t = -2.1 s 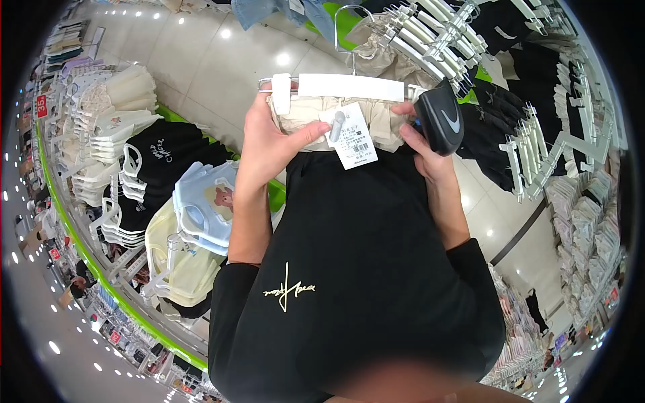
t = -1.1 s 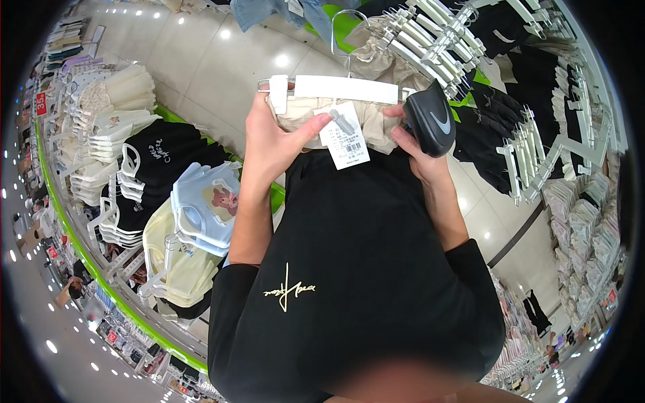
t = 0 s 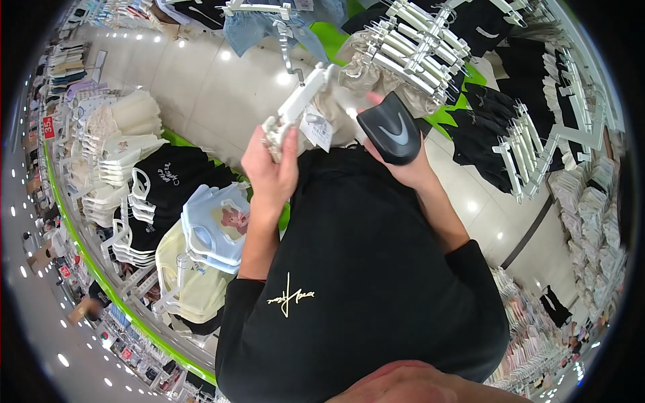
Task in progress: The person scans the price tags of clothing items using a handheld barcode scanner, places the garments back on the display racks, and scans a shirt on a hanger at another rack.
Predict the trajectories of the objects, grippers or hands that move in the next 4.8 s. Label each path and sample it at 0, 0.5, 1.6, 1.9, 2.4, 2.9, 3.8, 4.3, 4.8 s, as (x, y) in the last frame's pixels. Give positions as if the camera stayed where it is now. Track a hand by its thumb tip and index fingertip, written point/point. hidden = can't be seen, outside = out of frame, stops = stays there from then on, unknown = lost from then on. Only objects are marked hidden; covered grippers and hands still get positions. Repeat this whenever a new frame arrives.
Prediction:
black handheld barcode scanner: (390, 129) (360, 167) (465, 95) (470, 98) (484, 113) (503, 118) (524, 117) (523, 111) (496, 126)
cream shorts on a clip hanger: (314, 113) (324, 98) (344, 123) (382, 128) (416, 136) (441, 129) (466, 120) (462, 121) (448, 145)
left hand: (292, 133)/(287, 125) (331, 148)/(332, 122) (289, 121)/(290, 116) (293, 125)/(301, 118) (307, 119)/(314, 110) (330, 135)/(333, 127) (325, 115)/(331, 117) (328, 114)/(333, 113) (349, 132)/(345, 99)
right hand: (366, 146)/(369, 105) (352, 186)/(333, 136) (428, 104)/(438, 91) (442, 103)/(439, 80) (461, 113)/(458, 100) (485, 112)/(477, 99) (511, 109)/(496, 90) (510, 107)/(500, 90) (462, 139)/(464, 119)

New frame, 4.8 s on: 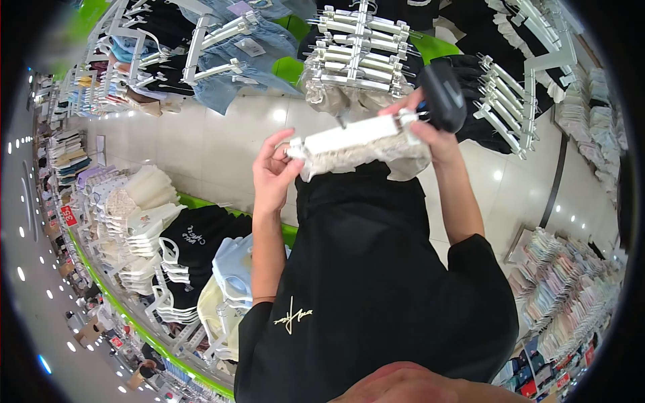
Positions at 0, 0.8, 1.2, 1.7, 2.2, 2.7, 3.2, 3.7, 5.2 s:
black handheld barcode scanner: (442, 97) (421, 105) (419, 96) (421, 54) (402, 47) (420, 48) (436, 43) (459, 46) (511, 93)
cream shorts on a clip hanger: (361, 151) (354, 126) (349, 110) (335, 112) stops
black shorts on a clip hanger: hidden hidden hidden (357, 25) (357, 25) (360, 30) (372, 39) (382, 45) (388, 144)
left hand: (307, 163)/(295, 135) (330, 112)/(327, 105) (315, 94)/(313, 85) (305, 141)/(297, 126) (301, 167)/(299, 159) (300, 168)/(298, 162) (301, 169)/(300, 164) (301, 167)/(300, 162) (344, 154)/(345, 131)
right hand: (411, 128)/(408, 106) (398, 120)/(404, 103) (400, 108)/(403, 100) (413, 66)/(418, 50) (394, 61)/(405, 51) (401, 56)/(412, 50) (415, 53)/(423, 46) (429, 44)/(441, 43) (484, 93)/(482, 87)

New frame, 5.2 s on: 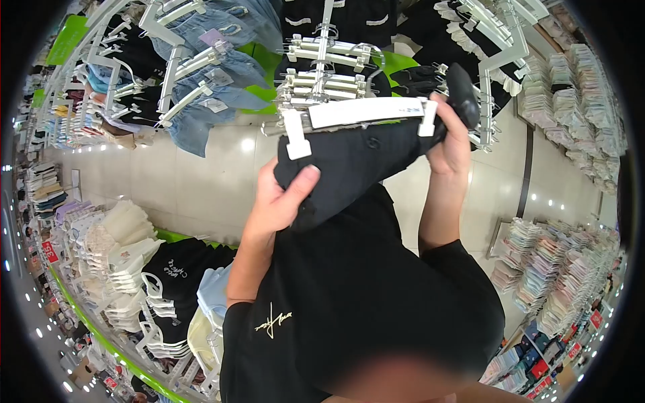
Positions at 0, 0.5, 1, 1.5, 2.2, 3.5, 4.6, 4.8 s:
black handheld barcode scanner: (463, 96) (396, 101) (418, 83) (415, 82) (289, 264) (312, 260) (323, 177) (314, 164)
black shorts on a clip hanger: (353, 156) (304, 165) (305, 143) (298, 142) (251, 202) (228, 238) (236, 236) (242, 232)
left hand: (314, 171)/(314, 150) (248, 163)/(255, 153) (250, 192)/(252, 185) (237, 188)/(241, 183) (208, 152)/(226, 167) (240, 143)/(263, 159) (228, 143)/(249, 164) (238, 138)/(259, 151)
right hand: (437, 100)/(435, 94) (363, 120)/(369, 100) (383, 89)/(394, 74) (382, 88)/(388, 73) (294, 264)/(261, 249) (319, 266)/(280, 253) (300, 199)/(285, 161) (299, 196)/(284, 163)

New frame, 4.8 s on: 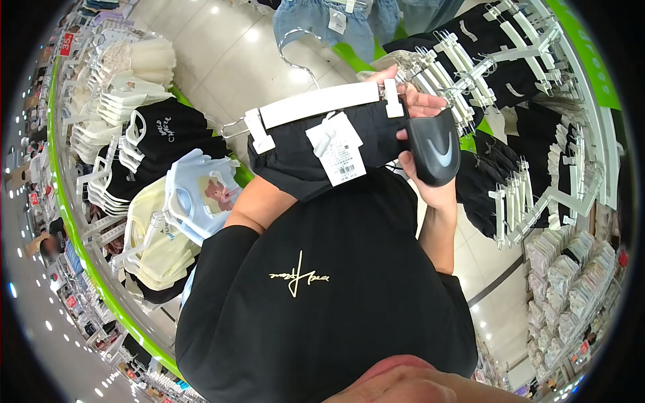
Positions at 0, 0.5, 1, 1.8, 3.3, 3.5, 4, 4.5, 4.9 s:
black handheld barcode scanner: (434, 147) (440, 130) (480, 149) (507, 144) (499, 145) (500, 146) (489, 147) (498, 151) (492, 152)
black shorts on a clip hanger: (328, 143) (342, 148) (386, 114) (395, 116) (395, 124) (398, 127) (385, 128) (385, 138) (385, 139)
left hand: (392, 66)/(411, 95) (371, 79)/(405, 98) (348, 106)/(343, 89) (314, 115)/(309, 133) (345, 109)/(345, 102) (346, 112)/(349, 117) (333, 92)/(343, 91) (319, 89)/(342, 94) (317, 86)/(343, 97)
right hand: (396, 158)/(411, 123) (400, 137)/(419, 104) (440, 133)/(472, 116) (480, 127)/(500, 116) (466, 129)/(488, 116) (468, 131)/(490, 119) (448, 135)/(473, 119) (466, 155)/(479, 118) (455, 144)/(471, 124)

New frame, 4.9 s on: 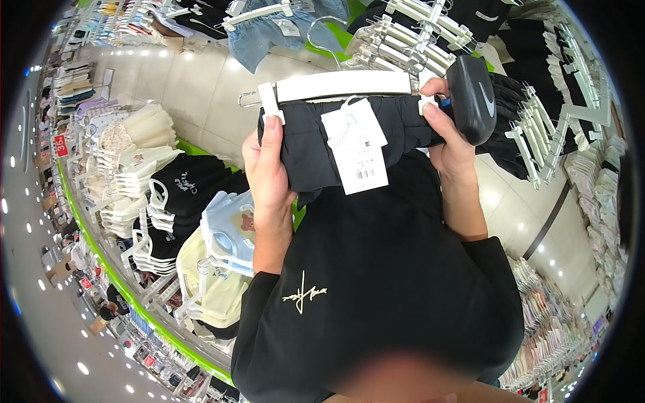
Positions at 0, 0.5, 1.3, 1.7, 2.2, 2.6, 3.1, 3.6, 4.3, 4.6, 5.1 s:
black handheld barcode scanner: (472, 100) (477, 105) (484, 107) (492, 108) (506, 120) (506, 115) (511, 121) (512, 122) (515, 106) (521, 98) (525, 90)
black shorts on a clip hanger: (348, 137) (352, 140) (356, 143) (363, 142) (369, 146) (371, 137) (374, 136) (374, 134) (378, 124) (377, 111) (379, 98)
left hand: (263, 118)/(295, 113) (258, 130)/(288, 125) (274, 136)/(293, 135) (288, 139)/(294, 151) (289, 151)/(283, 174) (293, 149)/(295, 147) (293, 151)/(295, 144) (290, 151)/(295, 143) (308, 152)/(304, 148) (297, 147)/(301, 145) (279, 146)/(285, 154)
right hand: (426, 109)/(436, 78) (430, 110)/(440, 83) (439, 112)/(448, 81) (449, 112)/(461, 83) (464, 120)/(474, 94) (465, 113)/(479, 86) (466, 119)/(479, 93) (469, 117)/(480, 93) (479, 101)/(484, 80) (488, 90)/(493, 69) (496, 78)/(496, 63)

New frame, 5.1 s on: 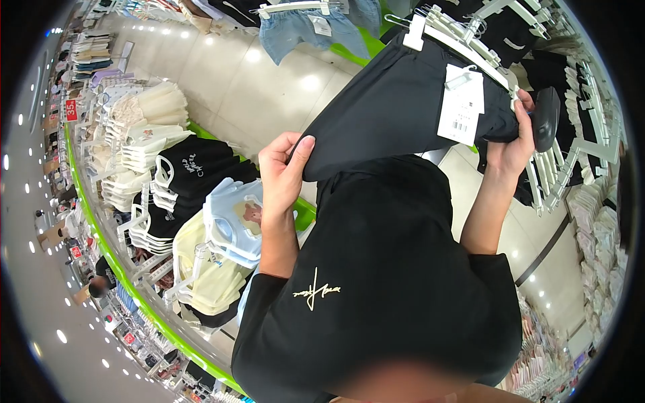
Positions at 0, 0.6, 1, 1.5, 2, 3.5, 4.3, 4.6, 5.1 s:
black handheld barcode scanner: (544, 120) (540, 119) (541, 119) (544, 130) (545, 132) (547, 132) (493, 132) (464, 144) (451, 148)
black shorts on a clip hanger: (413, 106) (411, 100) (411, 100) (410, 104) (413, 123) (421, 124) (364, 135) (344, 155) (331, 160)
left hand: (308, 137)/(312, 146) (327, 152)/(336, 123) (342, 143)/(342, 139) (328, 147)/(335, 125) (345, 147)/(348, 170) (392, 175)/(387, 156) (317, 150)/(318, 139) (284, 142)/(296, 131) (295, 170)/(299, 148)
right hand: (520, 105)/(521, 91) (513, 104)/(516, 93) (514, 105)/(518, 93) (515, 117)/(520, 102) (517, 122)/(518, 103) (520, 124)/(518, 106) (445, 131)/(456, 112) (409, 152)/(424, 125) (400, 152)/(418, 127)

